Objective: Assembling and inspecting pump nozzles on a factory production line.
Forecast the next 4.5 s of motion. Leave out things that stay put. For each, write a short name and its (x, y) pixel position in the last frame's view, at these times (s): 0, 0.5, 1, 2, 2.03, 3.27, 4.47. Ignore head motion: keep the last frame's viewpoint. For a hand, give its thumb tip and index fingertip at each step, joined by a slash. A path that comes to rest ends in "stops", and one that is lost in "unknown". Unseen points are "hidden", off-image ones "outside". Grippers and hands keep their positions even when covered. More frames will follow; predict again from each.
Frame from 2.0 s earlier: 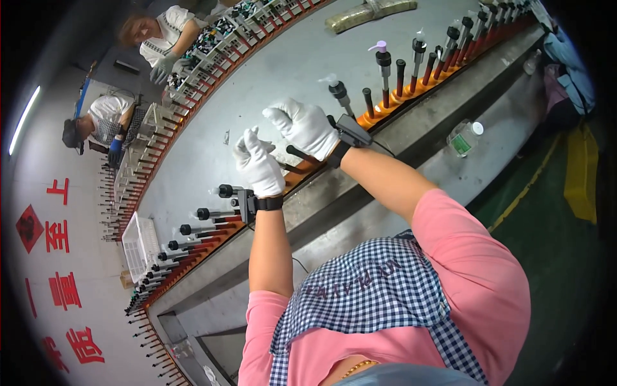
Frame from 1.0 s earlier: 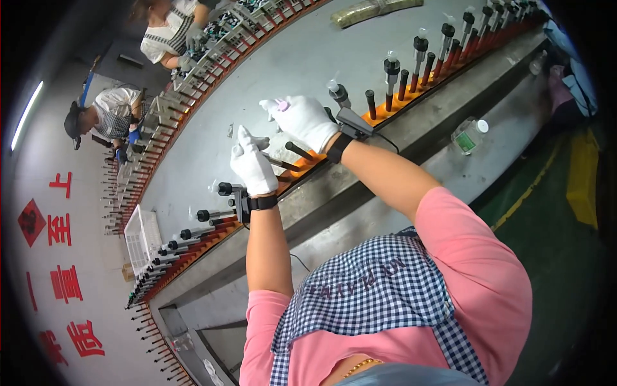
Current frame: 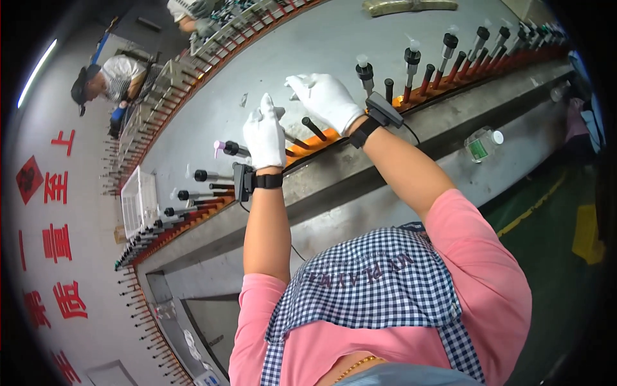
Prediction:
left hand: (269, 100)/(280, 112) (323, 130)/(296, 119) (433, 144)/(424, 156) (332, 124)/(319, 121) (331, 119)/(323, 117) (374, 120)/(370, 115) (418, 90)/(415, 85)
right hand: (289, 85)/(291, 91) (340, 186)/(352, 186) (386, 122)/(387, 90) (343, 118)/(342, 110) (336, 115)/(335, 112) (416, 93)/(417, 87) (455, 91)/(448, 87)

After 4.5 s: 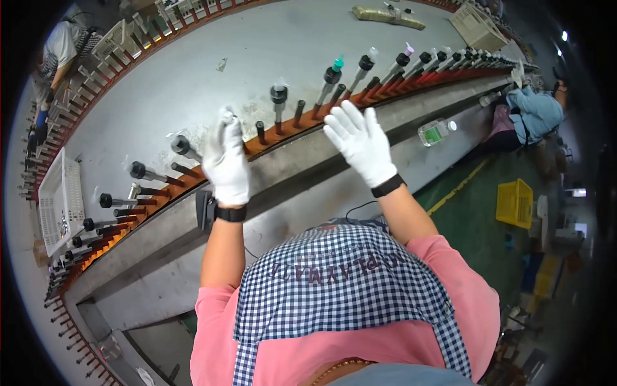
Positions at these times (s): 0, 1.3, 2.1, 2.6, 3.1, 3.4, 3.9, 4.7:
clear plastic water bottle with green label and white cap: (436, 132) (436, 132) (436, 132) (436, 132) (436, 132) (436, 132) (436, 132) (543, 97)
left hand: (231, 128)/(223, 114) (393, 49)/(376, 40) (456, 30)/(436, 25) (501, 19)/(486, 15) (515, 18)/(502, 14) (543, 52)/(530, 40) (527, 8)/(518, 12) (539, 58)/(529, 64)
right hand: (373, 111)/(348, 102) (400, 38)/(389, 38) (498, 62)/(493, 51) (527, 44)/(521, 37) (531, 35)/(527, 31) (534, 28)/(531, 27) (528, 122)/(530, 124) (545, 91)/(536, 86)

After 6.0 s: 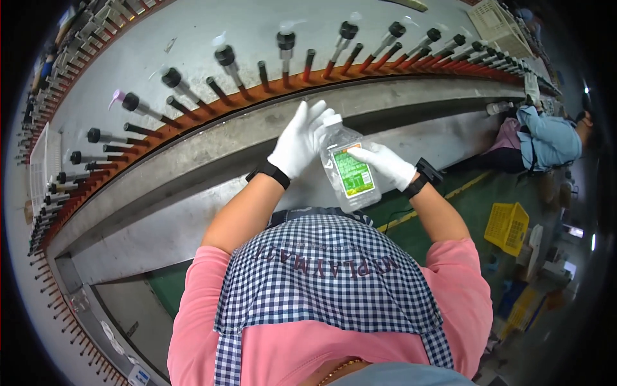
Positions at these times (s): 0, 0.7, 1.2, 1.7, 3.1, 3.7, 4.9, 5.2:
clear plastic water bottle with green label and white cap: (349, 166) (353, 163) (365, 149) (384, 134) (458, 115) stops
left hand: (303, 104)/(325, 104) (401, 141)/(399, 145) (415, 143)/(407, 131) (424, 132)/(416, 110) (138, 84)/(133, 76) (157, 78)/(159, 75) (246, 16)/(249, 23) (239, 43)/(233, 34)
right hand: (351, 153)/(341, 151) (410, 102)/(400, 98) (437, 98)/(424, 95) (429, 108)/(427, 103) (148, 95)/(146, 88) (186, 70)/(184, 64) (271, 13)/(264, 12) (320, 38)/(316, 31)

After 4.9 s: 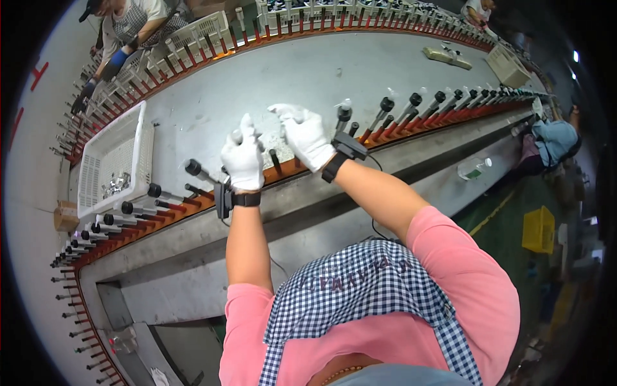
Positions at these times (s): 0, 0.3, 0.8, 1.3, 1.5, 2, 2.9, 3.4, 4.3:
left hand: (247, 119)/(253, 128) (242, 161)/(232, 147) (325, 92)/(327, 97) (390, 119)/(382, 103) (411, 72)/(406, 79) (456, 117)/(453, 102) (514, 73)/(502, 60) (529, 91)/(523, 89) (554, 75)/(544, 64)
right hand: (278, 113)/(270, 110) (343, 146)/(338, 135) (358, 88)/(350, 84) (426, 72)/(422, 67) (421, 76)/(413, 72) (477, 66)/(472, 61) (512, 67)/(506, 68) (532, 69)/(526, 64) (549, 62)/(543, 60)

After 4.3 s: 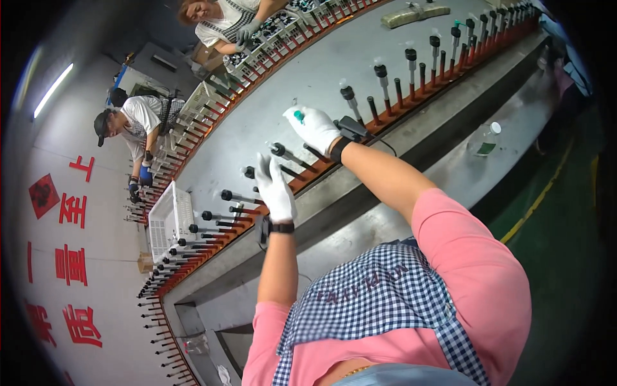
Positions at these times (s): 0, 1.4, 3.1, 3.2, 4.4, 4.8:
left hand: (271, 162)/(262, 156) (357, 96)/(335, 92) outside outside outside outside
right hand: (288, 117)/(288, 117) (372, 14)/(365, 15) outside outside outside outside

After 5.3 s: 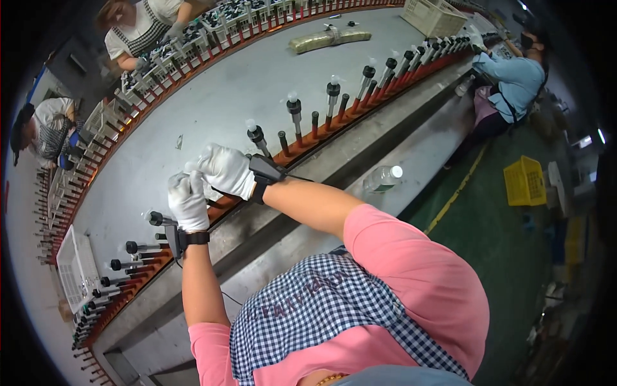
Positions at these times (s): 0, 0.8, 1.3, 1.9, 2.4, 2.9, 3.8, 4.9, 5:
left hand: (196, 173)/(193, 184) (256, 121)/(254, 105) (294, 165)/(304, 137) (334, 105)/(332, 89) (381, 37)/(380, 42) (407, 74)/(397, 70) (427, 1)/(424, 9) outside outside
right hand: (194, 169)/(198, 166) (259, 107)/(253, 105) (374, 78)/(367, 64) (402, 74)/(399, 63) (385, 31)/(377, 29) (440, 48)/(435, 41) (427, 5)/outside outside outside

